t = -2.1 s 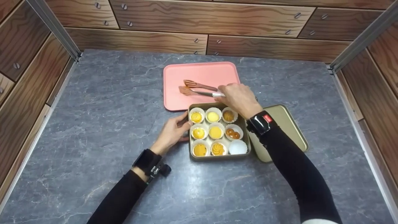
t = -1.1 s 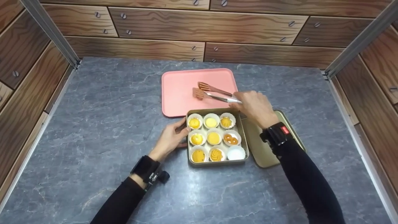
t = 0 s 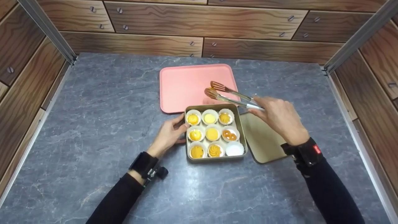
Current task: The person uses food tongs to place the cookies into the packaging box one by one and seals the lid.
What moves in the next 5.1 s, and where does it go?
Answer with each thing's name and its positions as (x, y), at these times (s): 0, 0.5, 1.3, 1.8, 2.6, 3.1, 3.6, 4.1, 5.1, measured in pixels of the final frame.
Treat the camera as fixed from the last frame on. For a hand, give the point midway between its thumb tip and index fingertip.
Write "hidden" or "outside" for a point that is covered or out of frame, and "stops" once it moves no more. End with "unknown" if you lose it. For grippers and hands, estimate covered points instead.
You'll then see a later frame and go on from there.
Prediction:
metal food tongs with white handles: (252, 103) (258, 112) (270, 127) (278, 137) (281, 143) (280, 143) (274, 142) (278, 140) (300, 112)
brown pretzel-shaped cookie: (211, 93) (213, 99) (223, 117) (228, 132) (234, 144) (235, 146) (232, 148) stops
right hand: (255, 110) (261, 118) (277, 134) (284, 142) (285, 146) (286, 148) (283, 148) (283, 144) (304, 118)

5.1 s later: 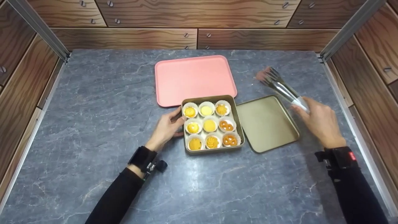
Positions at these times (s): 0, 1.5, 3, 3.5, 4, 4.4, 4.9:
metal food tongs with white handles: (296, 100) (301, 106) stops
square gold tin lid: (267, 124) (267, 124) (268, 123) (272, 123) (279, 96) (263, 88) (233, 91)
left hand: (190, 115) (190, 115) (190, 115) (190, 115) (190, 115) (186, 111) (193, 104)
right hand: (300, 106) (304, 113) (294, 120) (296, 120) (307, 102) (298, 93) (273, 95)

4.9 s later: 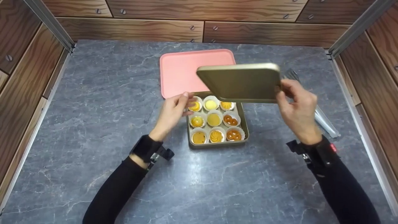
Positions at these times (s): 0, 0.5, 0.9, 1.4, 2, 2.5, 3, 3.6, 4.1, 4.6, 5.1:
square gold tin lid: (241, 83) (225, 97) (226, 101) (225, 104) (219, 111) (217, 113) (217, 115) stops
left hand: (198, 98) (204, 97) (201, 99) (200, 106) (197, 113) (197, 117) (197, 118) (196, 119) (194, 111) (211, 105) (212, 104)
right hand: (280, 90) (264, 97) (260, 97) (258, 99) (247, 104) (247, 107) (247, 109) (245, 111) (244, 108) (228, 101) (226, 99)

